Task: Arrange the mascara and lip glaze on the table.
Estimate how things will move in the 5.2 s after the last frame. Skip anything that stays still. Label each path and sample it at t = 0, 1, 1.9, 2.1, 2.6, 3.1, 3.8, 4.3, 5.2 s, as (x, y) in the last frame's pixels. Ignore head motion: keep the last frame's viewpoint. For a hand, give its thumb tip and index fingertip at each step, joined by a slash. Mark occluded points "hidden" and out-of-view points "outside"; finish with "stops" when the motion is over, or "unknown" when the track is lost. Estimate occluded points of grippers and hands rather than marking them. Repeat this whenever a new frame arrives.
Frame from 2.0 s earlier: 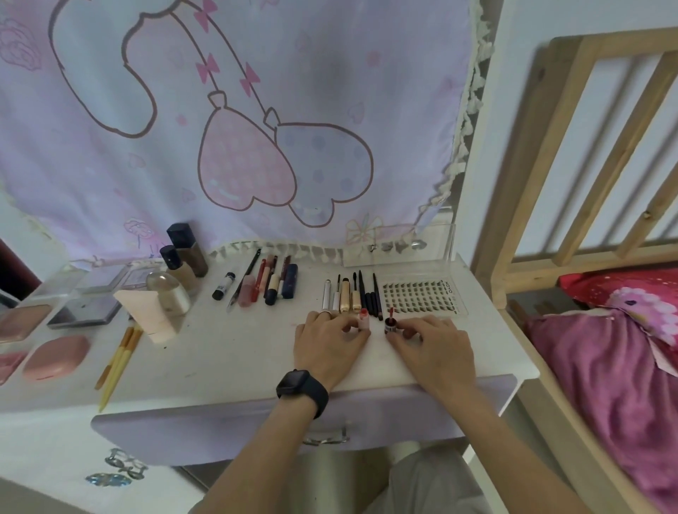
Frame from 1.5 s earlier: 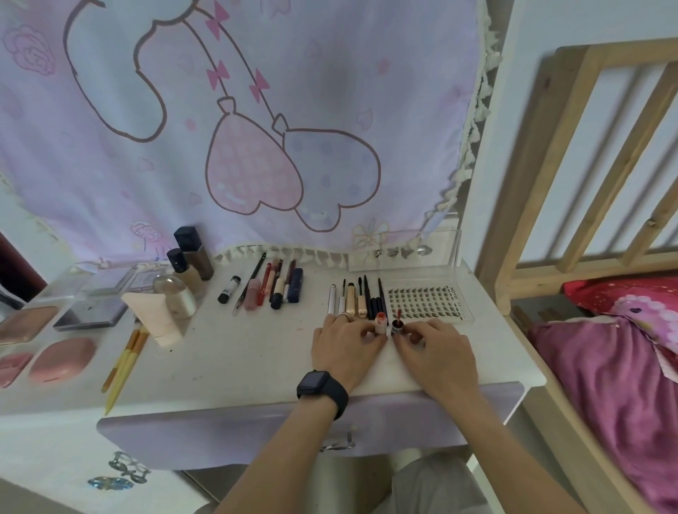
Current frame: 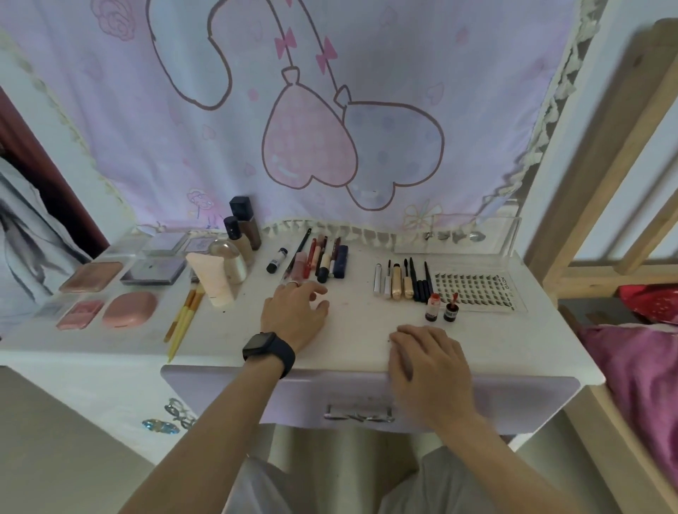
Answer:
navy lipstick with white tip: (342, 254) (347, 244) (372, 318) (365, 325) (385, 331) (386, 326) (386, 313) (442, 325) (458, 322)
navy lipstick cap: (339, 270) (334, 252) (362, 292) (372, 296) (371, 332) (349, 326) (345, 319) (370, 305) (431, 324)
left hand: (325, 298)/(324, 287) (336, 250)/(327, 247) (368, 307)/(371, 299) (366, 313)/(373, 303) (360, 308)/(359, 337) (334, 302)/(352, 328) (374, 315)/(375, 312) (382, 308)/(379, 308) (441, 328)/(421, 316)
right hand: (395, 351)/(396, 339) (383, 351)/(402, 326) (379, 320)/(372, 327) (403, 308)/(396, 318) (392, 318)/(403, 349) (405, 310)/(406, 343) (403, 312)/(392, 328) (436, 340)/(436, 326) (459, 332)/(459, 319)

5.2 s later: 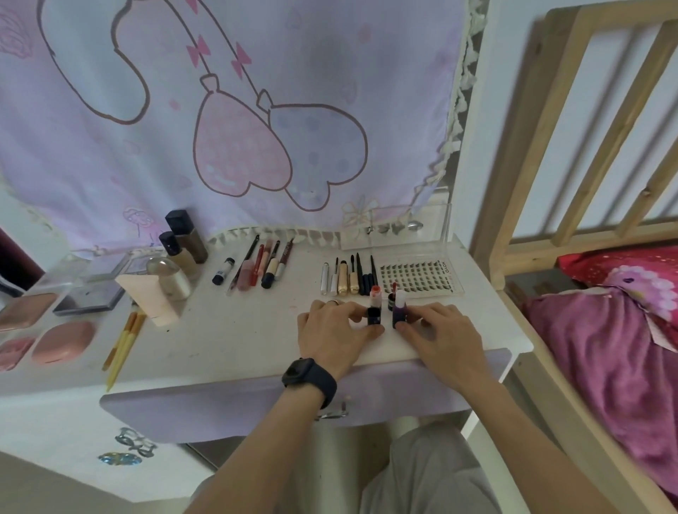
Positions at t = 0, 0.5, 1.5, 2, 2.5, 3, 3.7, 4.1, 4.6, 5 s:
beige lip glaze tube: (272, 266) (272, 266) (272, 266) (272, 266) (262, 268) hidden hidden (325, 338) stops
black lip glaze applicator cap: (267, 280) (267, 280) (267, 280) (267, 280) (260, 277) (281, 297) (322, 337) (333, 339) (328, 340) (327, 334)
left hand: (383, 319)/(365, 310) (386, 318)/(367, 315) (291, 306)/(287, 297) (263, 286)/(250, 274) (258, 275)/(251, 272) (223, 279)/(221, 285) (313, 324)/(316, 334) (310, 311)/(308, 353) (317, 320)/(302, 352) (308, 309)/(299, 348)
right hand: (401, 321)/(402, 308) (402, 322)/(405, 314) (384, 363)/(384, 349) (267, 350)/(272, 329) (268, 352)/(274, 329) (268, 352)/(273, 327) (324, 324)/(324, 357) (334, 321)/(345, 363) (332, 322)/(345, 357) (327, 312)/(338, 354)

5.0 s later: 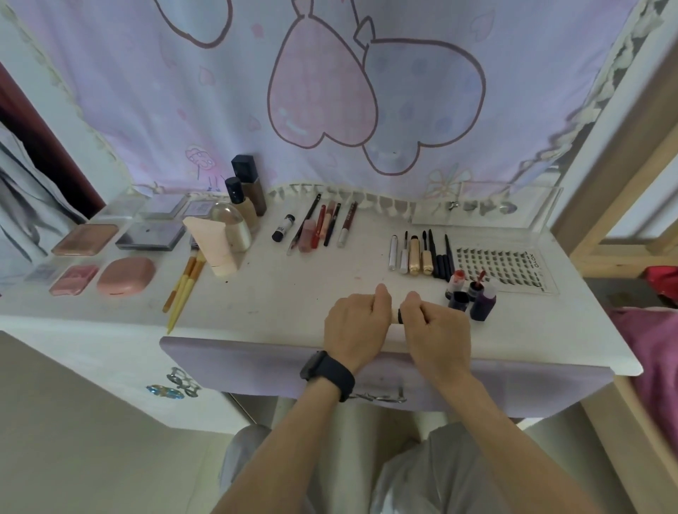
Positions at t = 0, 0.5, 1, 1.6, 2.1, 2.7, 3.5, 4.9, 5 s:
beige lip glaze tube: (394, 316) (382, 305) (389, 312) (393, 318) (394, 312) (400, 336) (415, 326) (464, 322) (464, 322)
black lip glaze applicator cap: (402, 316) (411, 308) (405, 312) (408, 318) (420, 317) (432, 338) (477, 320) (485, 327) (485, 327)
left hand: (382, 284)/(370, 326) (381, 288)/(368, 311) (375, 285)/(366, 325) (379, 288)/(369, 331) (389, 307)/(395, 300) (389, 330)/(391, 324) (411, 334)/(417, 321) (471, 330)/(451, 318) (470, 330)/(449, 318)
right hand: (409, 293)/(414, 340) (397, 281)/(413, 317) (399, 308)/(402, 310) (413, 303)/(411, 316) (425, 312)/(422, 308) (427, 335)/(424, 333) (476, 331)/(464, 304) (478, 333)/(490, 326) (478, 333)/(490, 327)

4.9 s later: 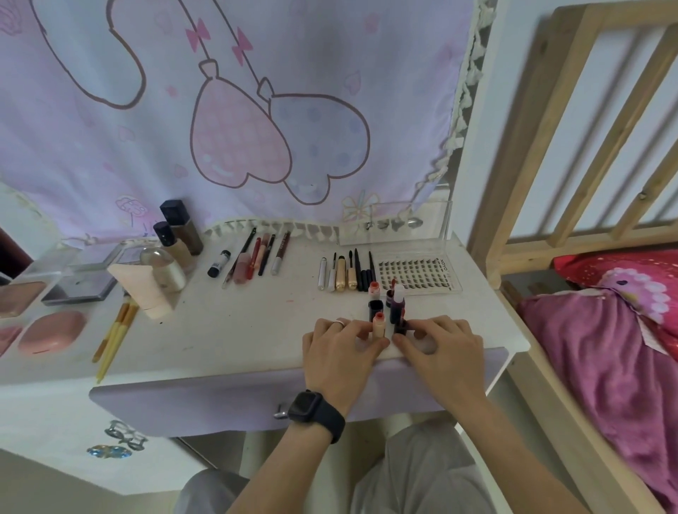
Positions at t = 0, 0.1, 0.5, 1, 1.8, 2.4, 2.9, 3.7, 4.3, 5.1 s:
slim maroon lip gloss tube: (283, 245) (283, 245) (283, 245) (283, 245) (283, 245) (255, 269) (268, 321) (266, 326) (271, 337) (268, 355)
white-handled lip gloss wand: (276, 266) (276, 266) (276, 266) (276, 266) (276, 266) (223, 265) (221, 317) (283, 314) (284, 334) (288, 350)
left hand: (386, 333)/(372, 325) (386, 333)/(371, 325) (388, 334)/(372, 326) (295, 322)/(295, 317) (281, 258)/(262, 258) (213, 257)/(214, 261) (204, 312)/(212, 308) (263, 328)/(270, 322) (251, 332)/(260, 342) (251, 348)/(259, 356)
right hand: (397, 335)/(407, 327) (397, 335)/(407, 328) (399, 336)/(410, 325) (359, 375)/(362, 361) (293, 345)/(302, 322) (293, 344)/(301, 319) (289, 324)/(286, 323) (295, 298)/(301, 336) (291, 318)/(298, 343) (285, 352)/(284, 335)

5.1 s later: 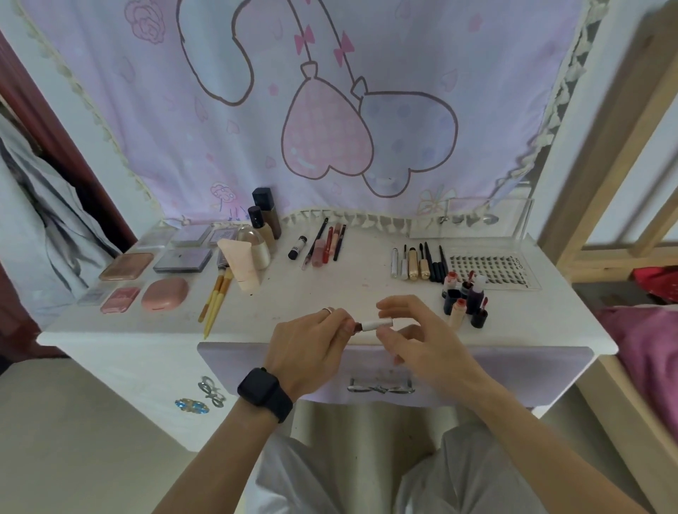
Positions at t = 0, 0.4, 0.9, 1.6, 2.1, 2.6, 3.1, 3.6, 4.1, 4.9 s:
slim maroon lip gloss tube: (354, 329) (359, 335) (364, 339) (365, 340) (353, 323) (384, 308) (411, 311) (429, 312) stops
white-handled lip gloss wand: (376, 324) (385, 333) (415, 335) (435, 337) (442, 334) (451, 336) (437, 329) (440, 327) (442, 326) (446, 326)
left hand: (350, 317)/(348, 328) (349, 325)/(346, 338) (352, 329)/(352, 344) (352, 327)/(351, 345) (338, 313)/(347, 332) (383, 315)/(383, 304) (425, 303)/(407, 296) (421, 310)/(409, 297) (434, 316)/(417, 299) (427, 317)/(416, 304)
right hand: (377, 324)/(376, 310) (385, 333)/(384, 325) (421, 336)/(419, 327) (442, 336)/(439, 330) (451, 337)/(449, 329) (454, 354)/(456, 340) (432, 353)/(443, 341) (431, 353)/(444, 337) (435, 349)/(446, 333) (441, 349)/(449, 334)

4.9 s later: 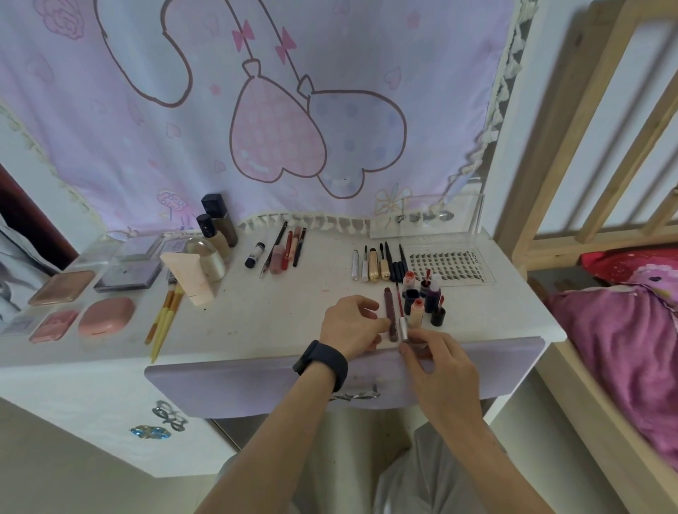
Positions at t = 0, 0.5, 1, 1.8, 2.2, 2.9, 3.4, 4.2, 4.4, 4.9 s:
slim maroon lip gloss tube: (390, 314) (390, 315) (380, 305) stops
white-handled lip gloss wand: (404, 329) (402, 329) (383, 311) stops
frosted pink lip glaze: (276, 260) (276, 260) (276, 260) (276, 254) (272, 244) (302, 300) (336, 329) (350, 331) stops
left hand: (387, 319)/(377, 306) (390, 324)/(379, 309) (296, 307)/(298, 296) (281, 247)/(265, 257) (275, 234)/(275, 256) (283, 296)/(287, 289) (311, 314)/(321, 343) (325, 309)/(354, 337) (323, 308)/(346, 336) (320, 306)/(335, 332)
right hand: (402, 350)/(410, 334) (406, 352)/(414, 334) (339, 342)/(335, 324) (286, 319)/(295, 288) (287, 320)/(296, 290) (313, 276)/(303, 307) (348, 303)/(318, 334) (363, 311)/(364, 343) (362, 306)/(367, 357) (357, 314)/(353, 325)

